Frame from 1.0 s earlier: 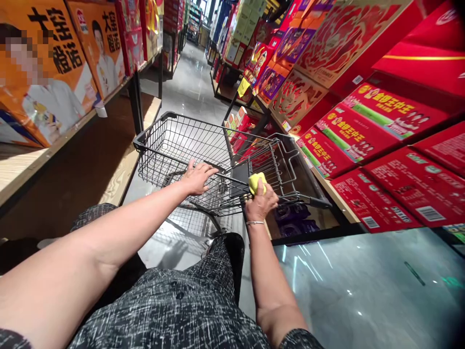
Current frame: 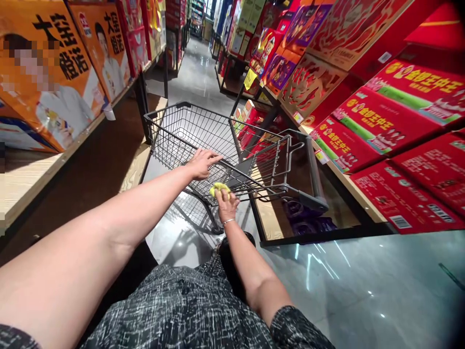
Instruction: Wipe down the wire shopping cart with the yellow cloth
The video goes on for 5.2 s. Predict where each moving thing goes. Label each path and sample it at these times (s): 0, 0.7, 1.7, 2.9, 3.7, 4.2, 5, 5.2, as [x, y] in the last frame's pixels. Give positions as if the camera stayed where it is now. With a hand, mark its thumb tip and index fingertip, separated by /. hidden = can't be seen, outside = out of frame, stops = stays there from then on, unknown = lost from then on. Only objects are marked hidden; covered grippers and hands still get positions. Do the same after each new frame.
wire shopping cart: [218, 152] [216, 155] [215, 153] [207, 149] [205, 145] [207, 145] [212, 141] [213, 142]
yellow cloth: [219, 190] [282, 200] hidden [214, 189] hidden hidden [273, 155] [252, 156]
left hand: [207, 172]/[222, 158] [208, 177]/[225, 160] [212, 179]/[223, 158] [196, 150]/[205, 163] [174, 158]/[179, 143] [174, 156]/[178, 141] [169, 140]/[171, 131] [170, 139]/[173, 132]
right hand: [221, 200]/[215, 192] [280, 210]/[282, 198] unknown

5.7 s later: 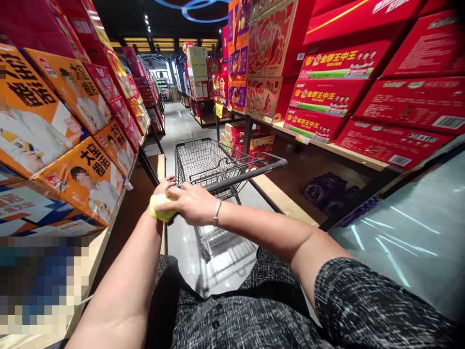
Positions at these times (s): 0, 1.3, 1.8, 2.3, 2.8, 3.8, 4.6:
wire shopping cart: [206, 170] [207, 170] [201, 172] [192, 173] [190, 172] [193, 179] [198, 184]
yellow cloth: [161, 207] [245, 163] [225, 167] [202, 171] [214, 169] [204, 185] [170, 199]
left hand: [178, 184]/[177, 177] [183, 180]/[183, 177] [222, 179]/[218, 164] [198, 179]/[194, 165] [213, 182]/[203, 185] [194, 200]/[195, 194] [151, 195]/[147, 187]
right hand: [177, 205]/[154, 206] [251, 168]/[242, 162] [231, 172]/[226, 164] [212, 179]/[201, 167] [221, 172]/[211, 166] [212, 185]/[203, 185] [183, 200]/[169, 196]

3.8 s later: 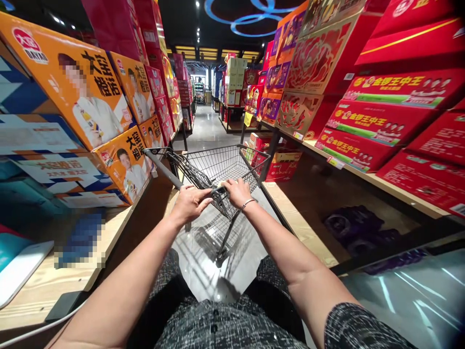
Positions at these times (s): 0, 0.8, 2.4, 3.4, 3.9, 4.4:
wire shopping cart: [214, 179] [218, 185] [215, 191] [230, 193] [230, 196] [230, 197]
yellow cloth: [222, 187] [189, 193] [190, 174] [209, 174] [220, 162] [229, 193]
left hand: [212, 199]/[214, 193] [175, 185]/[172, 177] [173, 175]/[163, 151] [184, 163]/[167, 143] [181, 162]/[167, 142] [180, 160]/[163, 142]
right hand: [230, 189]/[221, 186] [201, 197]/[188, 190] [196, 175]/[187, 172] [211, 176]/[208, 172] [224, 162]/[222, 158] [232, 189]/[230, 190]

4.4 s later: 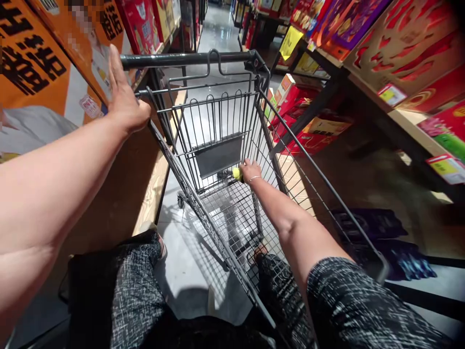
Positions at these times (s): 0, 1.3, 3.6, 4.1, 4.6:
yellow cloth: [237, 174] hidden [251, 199] [212, 194] [231, 208]
left hand: [157, 107]/[110, 49] [205, 140]/[207, 125] unknown

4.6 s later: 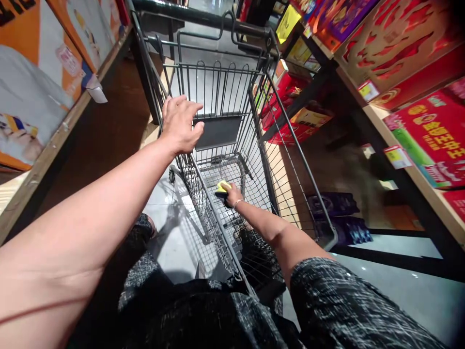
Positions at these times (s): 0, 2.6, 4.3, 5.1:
yellow cloth: [223, 188] [201, 209] [212, 222] [234, 247]
left hand: [206, 124]/[206, 108] [213, 155]/[214, 149] [217, 148]/[216, 141] [220, 146]/[216, 143]
right hand: [225, 194]/[221, 185] [201, 214]/[200, 196] [216, 237]/[214, 218] [237, 241]/[232, 245]

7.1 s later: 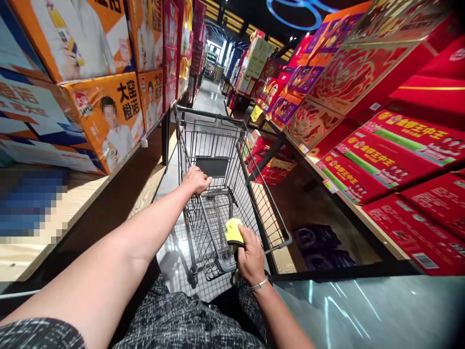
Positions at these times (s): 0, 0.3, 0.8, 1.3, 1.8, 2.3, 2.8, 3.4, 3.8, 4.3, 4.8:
wire shopping cart: [222, 194] [228, 197] [243, 197] [249, 205] [248, 204] [237, 196] [225, 181] [226, 180] [229, 178] [228, 176] [228, 174]
yellow cloth: [234, 233] [253, 230] [299, 223] [270, 206] [237, 187] [205, 177] [164, 188] [209, 194] [184, 176] [203, 194] [197, 177]
left hand: [213, 177]/[207, 184] [225, 180]/[216, 186] [261, 212]/[247, 208] [213, 165]/[211, 152] [173, 160]/[181, 173] [132, 161]/[167, 148] [136, 162]/[177, 166] [171, 178]/[177, 170] [160, 190]/[173, 163] [152, 183]/[158, 167] [185, 186]/[184, 170]
right hand: [244, 247]/[237, 222] [260, 241]/[254, 224] [304, 236]/[299, 221] unknown

